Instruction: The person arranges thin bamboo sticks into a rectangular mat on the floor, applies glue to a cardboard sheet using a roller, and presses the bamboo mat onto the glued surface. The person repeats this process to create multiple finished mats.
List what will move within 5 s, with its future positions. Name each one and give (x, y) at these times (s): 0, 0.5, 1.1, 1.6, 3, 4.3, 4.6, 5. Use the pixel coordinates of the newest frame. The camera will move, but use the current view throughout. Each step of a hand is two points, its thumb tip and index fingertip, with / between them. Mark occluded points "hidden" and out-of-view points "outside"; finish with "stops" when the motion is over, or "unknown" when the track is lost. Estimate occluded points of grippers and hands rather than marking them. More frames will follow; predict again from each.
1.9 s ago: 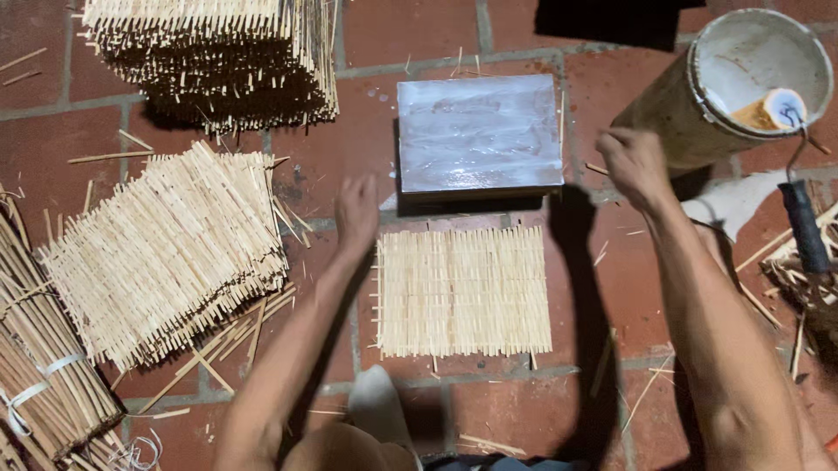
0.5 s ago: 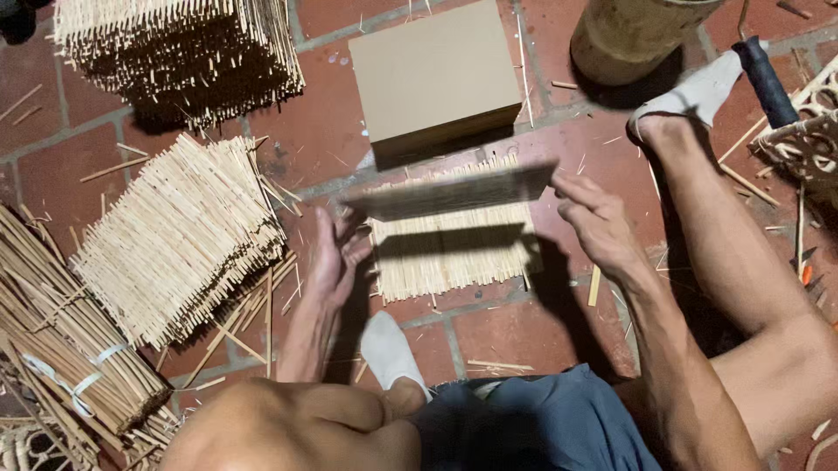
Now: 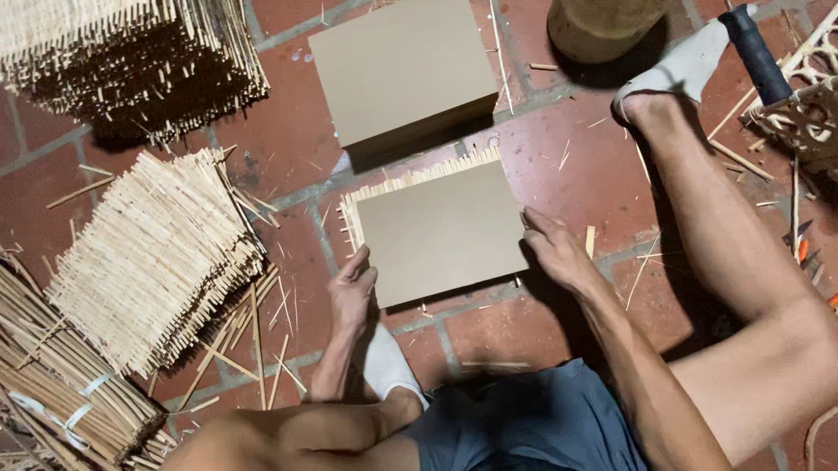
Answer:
rectangular cardboard sheet: (443, 234) (442, 230) (469, 218) (474, 212) (470, 214) (452, 220) (451, 223) (452, 227)
left hand: (374, 272)/(364, 249) (383, 270)/(382, 253) (401, 255)/(406, 244) (400, 253)/(410, 234) (403, 253)/(411, 237) (395, 261)/(392, 245) (396, 263)/(389, 242) (400, 266)/(397, 246)
right hand: (529, 233)/(530, 209) (520, 241)/(527, 210) (547, 231)/(542, 195) (561, 228)/(554, 189) (563, 227)/(541, 199) (573, 237)/(537, 204) (563, 246)/(530, 206) (532, 215)/(534, 202)

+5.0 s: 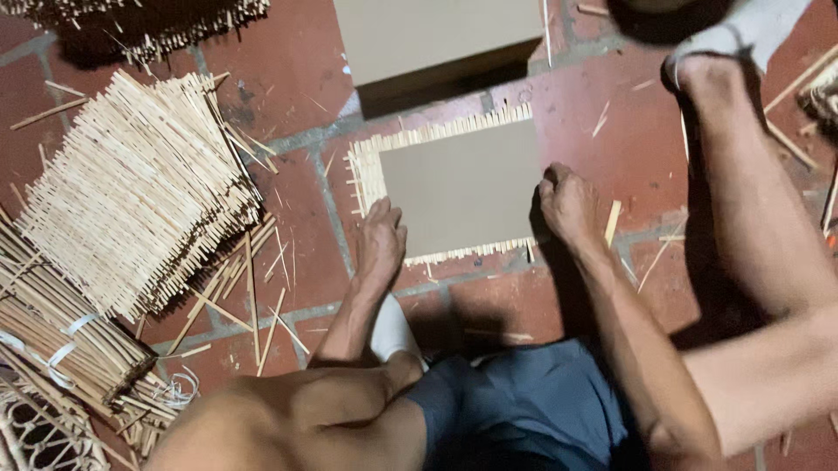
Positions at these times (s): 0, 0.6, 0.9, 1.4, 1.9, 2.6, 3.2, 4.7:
woven bamboo mat: (448, 186) (453, 187) (439, 194) (281, 252) (286, 186) (303, 173) (406, 203) (291, 107)
left hand: (402, 225)/(400, 205) (411, 233)/(414, 214) (421, 240)/(408, 213) (319, 207)/(345, 161) (302, 227)/(331, 181) (277, 231)/(308, 182) (326, 249)/(329, 219) (215, 176)/(217, 153)
right hand: (546, 184)/(550, 170) (541, 180)/(541, 177) (523, 185)/(521, 175) (466, 235)/(454, 225) (450, 202)/(437, 198) (462, 206)/(462, 189) (544, 194)/(550, 165) (461, 69)/(457, 42)

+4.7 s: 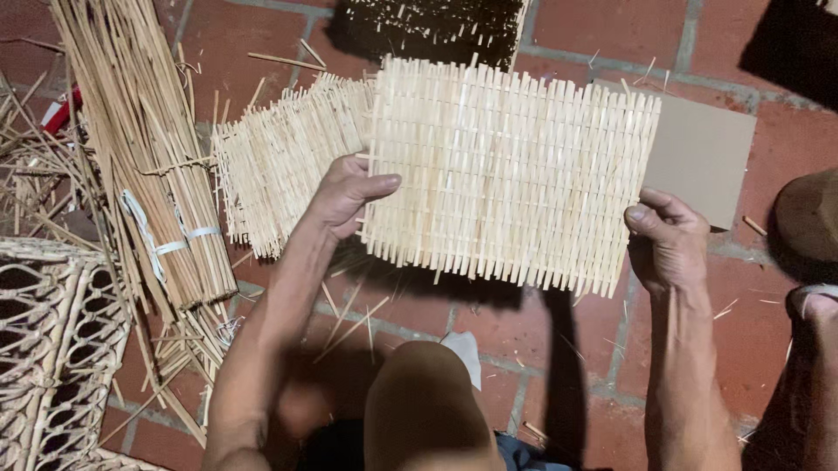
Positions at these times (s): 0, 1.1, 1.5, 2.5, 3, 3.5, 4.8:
woven bamboo mat: (508, 174) outside outside outside outside outside outside
woven bamboo mat: (288, 160) (288, 160) (288, 160) (288, 160) (288, 160) (288, 160) (305, 146)
left hand: (398, 183)/(404, 165) outside outside outside outside (449, 1)/outside (240, 176)/(243, 167)
right hand: (630, 211)/(634, 189) outside outside outside outside outside (396, 151)/(388, 136)

